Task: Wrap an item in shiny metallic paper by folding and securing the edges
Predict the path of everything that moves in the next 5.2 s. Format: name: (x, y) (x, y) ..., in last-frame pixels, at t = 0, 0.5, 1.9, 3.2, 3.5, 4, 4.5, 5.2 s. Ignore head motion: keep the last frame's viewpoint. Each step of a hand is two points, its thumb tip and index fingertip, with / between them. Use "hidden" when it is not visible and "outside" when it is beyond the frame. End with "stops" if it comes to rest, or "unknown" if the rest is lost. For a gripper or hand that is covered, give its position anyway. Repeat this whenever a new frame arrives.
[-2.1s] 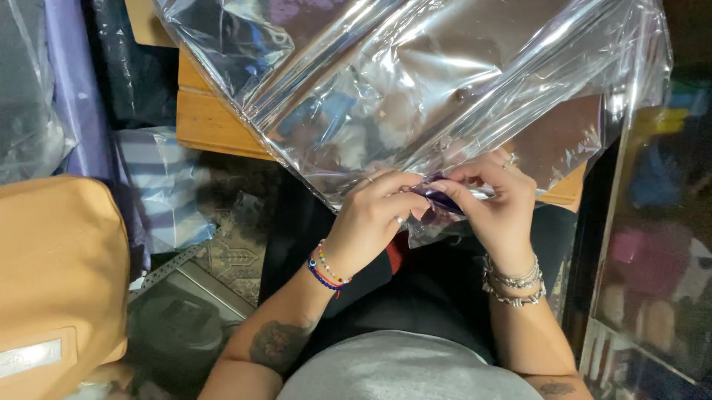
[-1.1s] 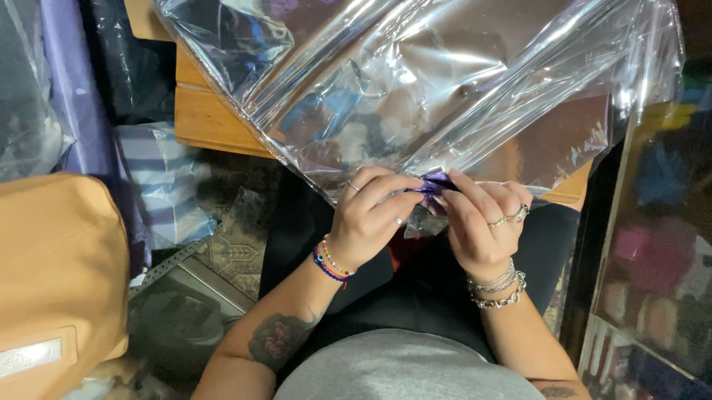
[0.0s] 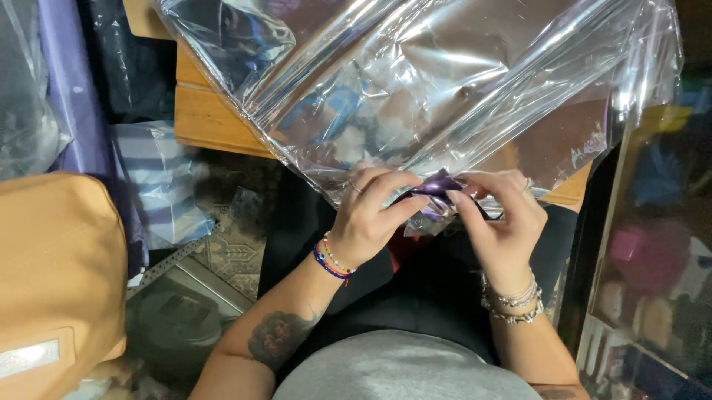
right hand: (453, 188)/(464, 177) (446, 187)/(449, 185) (439, 183)/(461, 179) (440, 204)/(442, 195) (436, 208)/(439, 200) (433, 227)/(441, 215) (440, 180)/(452, 181) (438, 201)/(439, 195)

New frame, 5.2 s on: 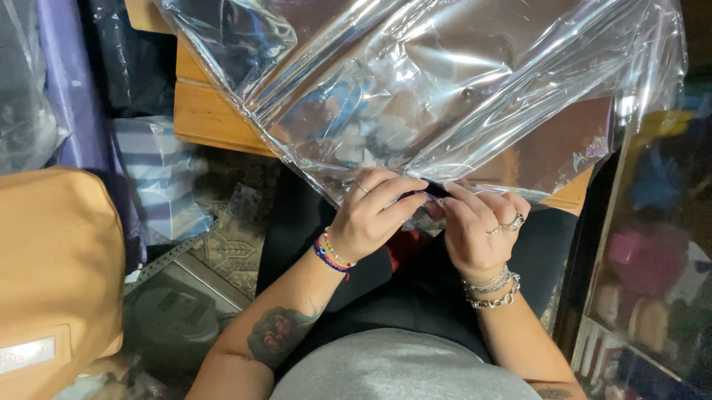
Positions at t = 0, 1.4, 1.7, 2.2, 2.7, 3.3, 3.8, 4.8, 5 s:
right hand: (440, 204)/(441, 197) (443, 187)/(443, 185) (441, 201)/(442, 198) (434, 210)/(436, 208) (438, 180)/(452, 180) (440, 194)/(442, 195) (436, 205)/(438, 202) (443, 184)/(448, 183) (441, 192)/(447, 195)

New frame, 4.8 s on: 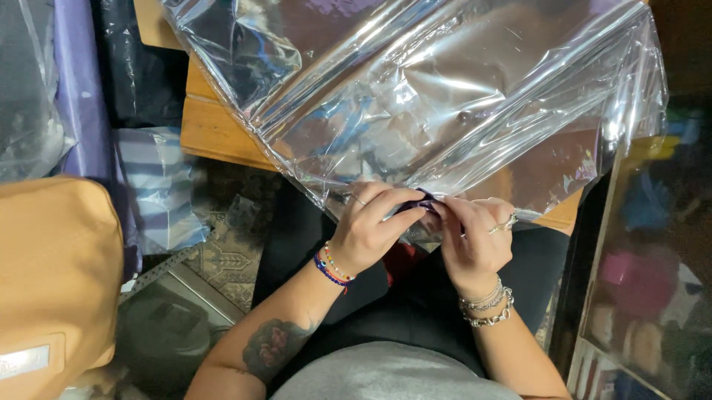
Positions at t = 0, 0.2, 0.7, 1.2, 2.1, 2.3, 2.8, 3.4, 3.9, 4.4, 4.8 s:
right hand: (438, 202)/(442, 201) (436, 210)/(441, 212) (446, 195)/(461, 193) (438, 197)/(439, 193) (431, 218)/(438, 219) (453, 198)/(462, 196) (435, 199)/(441, 201) (441, 209)/(441, 211) (430, 223)/(431, 225) (430, 191)/(446, 191) (436, 200)/(437, 199)

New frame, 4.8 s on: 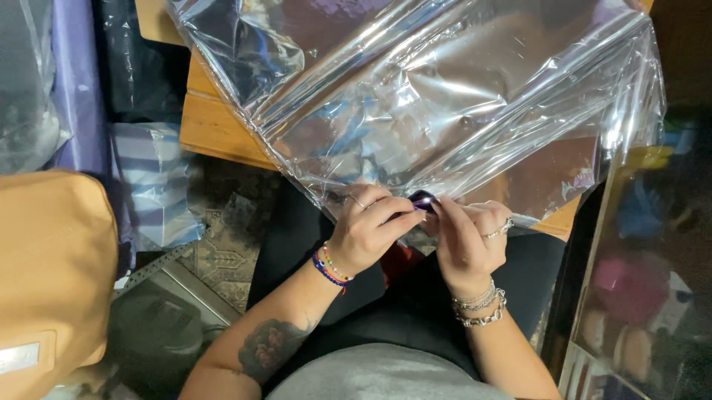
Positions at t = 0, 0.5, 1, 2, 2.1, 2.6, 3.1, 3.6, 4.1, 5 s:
right hand: (439, 202)/(440, 201) (440, 204)/(442, 206) (442, 210)/(437, 207) (442, 207)/(444, 192) (436, 206)/(442, 188) (436, 200)/(439, 198) (437, 208)/(434, 204) (437, 208)/(433, 204) (437, 217)/(435, 212) (444, 202)/(462, 195)

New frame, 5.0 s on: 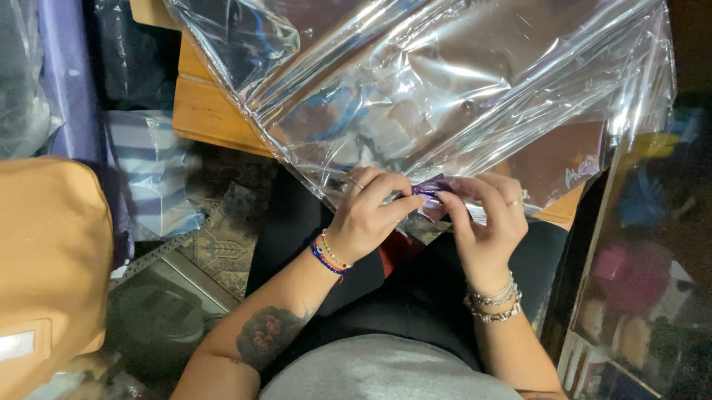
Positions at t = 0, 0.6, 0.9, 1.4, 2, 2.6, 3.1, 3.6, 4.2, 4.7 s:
right hand: (443, 189)/(461, 182) (437, 193)/(442, 194) (439, 199)/(441, 199) (458, 192)/(459, 190) (437, 191)/(439, 188) (441, 204)/(435, 196) (442, 201)/(438, 196) (454, 215)/(447, 190) (435, 188)/(442, 189) (436, 202)/(436, 197)

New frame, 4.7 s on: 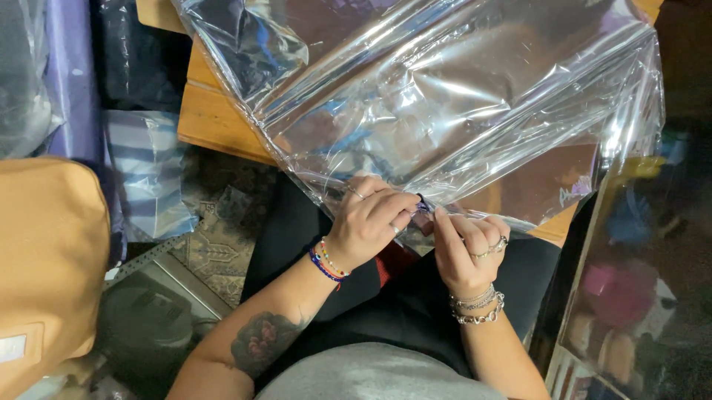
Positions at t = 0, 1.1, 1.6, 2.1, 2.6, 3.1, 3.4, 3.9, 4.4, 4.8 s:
right hand: (436, 218)/(436, 213) (425, 233)/(431, 238) (439, 201)/(448, 202) (441, 213)/(435, 209) (444, 221)/(443, 220) (436, 198)/(446, 202) (441, 206)/(437, 203) (440, 210)/(437, 201) (438, 216)/(435, 205) (440, 225)/(437, 219)

